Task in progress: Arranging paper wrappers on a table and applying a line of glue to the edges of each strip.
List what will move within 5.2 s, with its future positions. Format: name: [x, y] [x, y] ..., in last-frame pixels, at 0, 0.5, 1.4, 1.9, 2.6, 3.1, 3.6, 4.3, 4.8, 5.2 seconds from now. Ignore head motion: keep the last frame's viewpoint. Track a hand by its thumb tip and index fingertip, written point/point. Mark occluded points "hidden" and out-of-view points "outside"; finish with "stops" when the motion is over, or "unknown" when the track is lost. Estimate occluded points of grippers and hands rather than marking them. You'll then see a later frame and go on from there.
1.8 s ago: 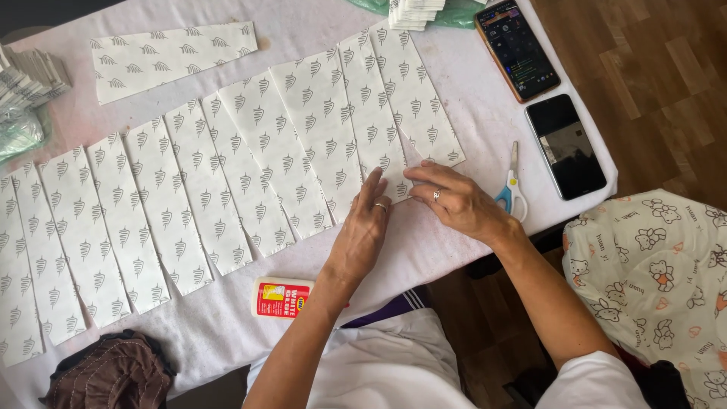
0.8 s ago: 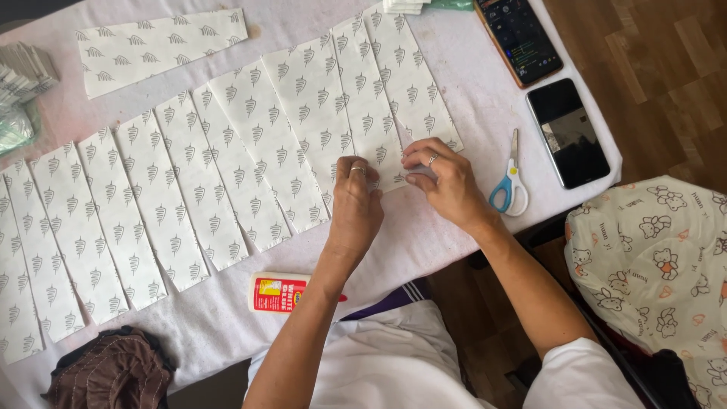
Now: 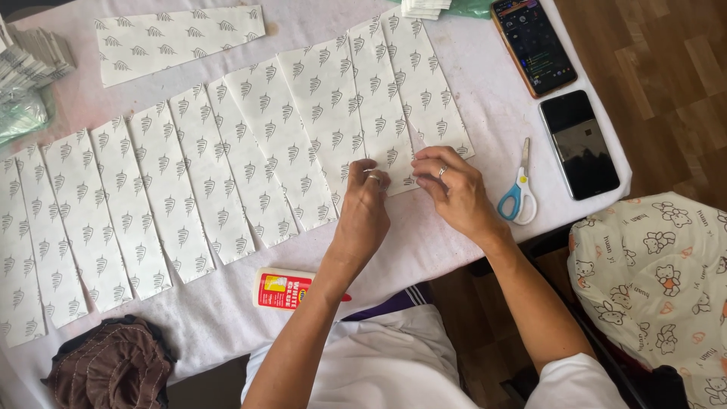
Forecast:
white printed paper wrapper: [382, 107] [380, 105] [379, 105] [380, 106] [379, 105] [379, 108] [393, 98] stops
white printed paper wrapper: [329, 123] [329, 123] [329, 123] [329, 123] [329, 123] [329, 123] [345, 117] stops
left hand: [381, 194]/[385, 187] [387, 193]/[385, 194] [387, 194]/[384, 195] [386, 194]/[384, 187] [390, 194]/[384, 184] [373, 191]/[383, 182] [362, 194]/[373, 173] [365, 204]/[362, 208] [363, 201]/[360, 195] [369, 196]/[360, 190]
right hand: [416, 178]/[411, 174] [414, 186]/[414, 181] [413, 185]/[421, 185] [409, 184]/[417, 177] [418, 181]/[414, 172] [424, 172]/[409, 166] [411, 185]/[399, 163] [389, 197]/[392, 197] [381, 192]/[389, 190] [391, 189]/[390, 185]

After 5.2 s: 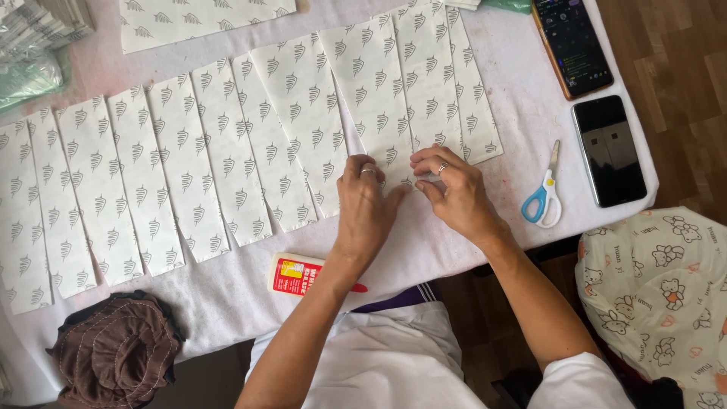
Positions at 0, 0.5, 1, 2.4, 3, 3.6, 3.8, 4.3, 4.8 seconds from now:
white printed paper wrapper: [374, 102] [376, 105] [388, 96] stops
white printed paper wrapper: [302, 124] [302, 124] [318, 107] [329, 113] [327, 114] [327, 115] [326, 116] [341, 111] [341, 111]
white printed paper wrapper: [269, 144] [269, 144] [269, 144] [269, 144] [269, 144] [269, 144] [267, 137] [290, 132] [290, 131]
left hand: [390, 186]/[381, 179] [378, 191]/[381, 180] [361, 195]/[370, 169] [348, 195]/[344, 192] [357, 193]/[342, 183] [318, 195]/[326, 175] [302, 201]/[315, 167] [312, 220]/[316, 199] [314, 218]/[315, 217]
right hand: [414, 180]/[415, 176] [413, 181]/[416, 174] [403, 183]/[396, 161] [372, 189]/[377, 186] [380, 183]/[370, 177] [375, 185]/[358, 173] [356, 198]/[340, 172] [344, 214]/[336, 200] [341, 209]/[341, 208]

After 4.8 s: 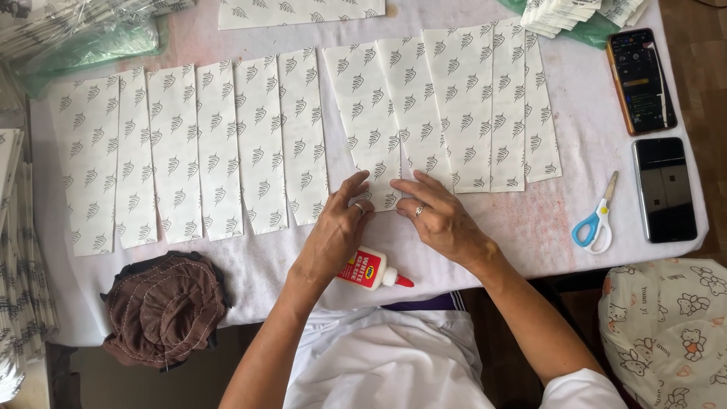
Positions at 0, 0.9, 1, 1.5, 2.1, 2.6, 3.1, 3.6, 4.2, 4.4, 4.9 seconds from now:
white printed paper wrapper: [366, 126] [366, 125] [367, 126] [367, 125] [377, 122] stops
white printed paper wrapper: [304, 136] [304, 136] [304, 136] [304, 136] [325, 126] stops
left hand: [371, 212]/[371, 212] [366, 201]/[365, 195] [370, 198]/[366, 193] [367, 201]/[366, 193] [358, 194]/[363, 169] [329, 216]/[332, 208] [331, 211]/[329, 212] [332, 204]/[330, 208] [325, 207]/[323, 197] stops
right hand: [398, 208]/[399, 207] [400, 199]/[396, 191] [399, 198]/[395, 190] [390, 199]/[396, 189] [395, 199]/[386, 176] [358, 213]/[355, 203] [356, 214]/[360, 210] [357, 205]/[362, 207] [351, 203]/[355, 198] [357, 203]/[358, 195] [350, 205]/[353, 193]

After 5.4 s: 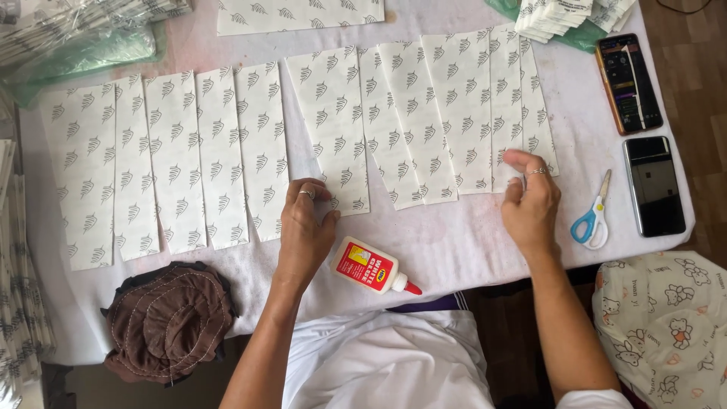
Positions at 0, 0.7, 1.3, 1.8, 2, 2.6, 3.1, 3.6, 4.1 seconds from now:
white printed paper wrapper: [461, 111] [461, 111] [461, 111] [471, 113] [486, 107] stops
white printed paper wrapper: [419, 120] [419, 120] [419, 120] [431, 108] [437, 110] stops
white printed paper wrapper: [385, 127] [385, 127] [385, 127] [407, 124] [420, 126] stops
white printed paper wrapper: [333, 130] [332, 131] [333, 132] [398, 130] [395, 116] hidden hidden hidden hidden
white printed paper wrapper: [262, 151] [262, 151] [261, 152] [333, 125] [345, 124] [354, 123] stops
left hand: [332, 211]/[327, 198] [333, 209]/[329, 196] [304, 210]/[314, 191] [343, 199]/[362, 156] [352, 193]/[367, 159] [365, 210]/[365, 210] [360, 202]/[359, 200] [362, 198]/[356, 190] [360, 200]/[357, 191]
right hand: [514, 177]/[508, 157] [382, 202]/[374, 190] [353, 200]/[334, 183] [426, 194]/[413, 149] [422, 188]/[410, 162] [386, 204]/[390, 202] [385, 198]/[391, 195] [388, 197]/[385, 187] [381, 200]/[385, 185]

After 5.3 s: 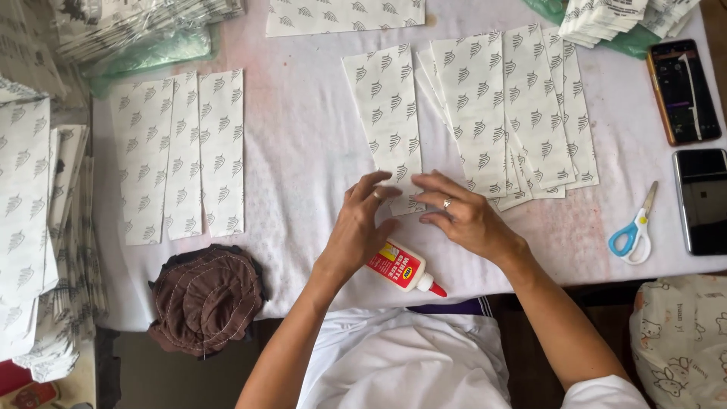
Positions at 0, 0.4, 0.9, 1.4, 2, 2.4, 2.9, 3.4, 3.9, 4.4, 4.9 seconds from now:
white printed paper wrapper: [387, 128] [397, 129] [397, 127] [396, 127] [399, 130] [425, 125] [491, 116] stops
white printed paper wrapper: [222, 153] [222, 153] [222, 153] [222, 153] [222, 153] [265, 140] [408, 129] [401, 130] stops
left hand: [392, 217]/[397, 190] [394, 215]/[393, 213] [391, 205]/[388, 206] [387, 206]/[383, 198] [340, 204]/[349, 191] [328, 187]/[294, 160] [410, 209]/[415, 169] [398, 220]/[399, 216] [397, 208]/[395, 210] [396, 209]/[395, 202] [399, 207]/[394, 197]
right hand: [419, 217]/[414, 197] [418, 215]/[419, 212] [415, 205]/[421, 209] [412, 206]/[416, 200] [419, 207]/[409, 197] [430, 204]/[419, 181] [440, 206]/[435, 187] [424, 217]/[425, 210] [421, 206]/[426, 208] [412, 205]/[422, 196] [424, 207]/[423, 194]

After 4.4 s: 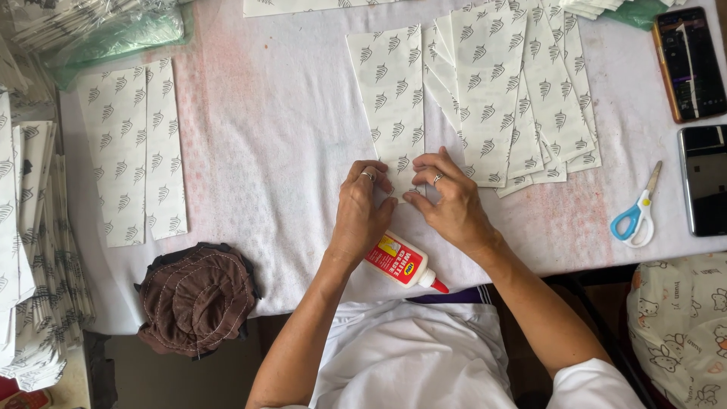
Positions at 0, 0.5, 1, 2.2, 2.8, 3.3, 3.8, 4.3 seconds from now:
white printed paper wrapper: [391, 111] [392, 112] [390, 115] [494, 95] stops
white printed paper wrapper: [165, 149] [165, 149] [165, 149] [386, 115] stops
left hand: [390, 198]/[388, 190] [393, 196]/[387, 185] [379, 201]/[383, 187] [354, 206]/[374, 178] [383, 210]/[387, 205] [384, 197]/[381, 199] [377, 197]/[373, 187] [376, 197]/[373, 185]
right hand: [406, 193]/[417, 184] [419, 194]/[417, 181] [429, 191]/[417, 177] [395, 217]/[390, 199] [410, 205]/[412, 200] [408, 195]/[415, 200] [407, 193]/[408, 185] [406, 194]/[411, 187]

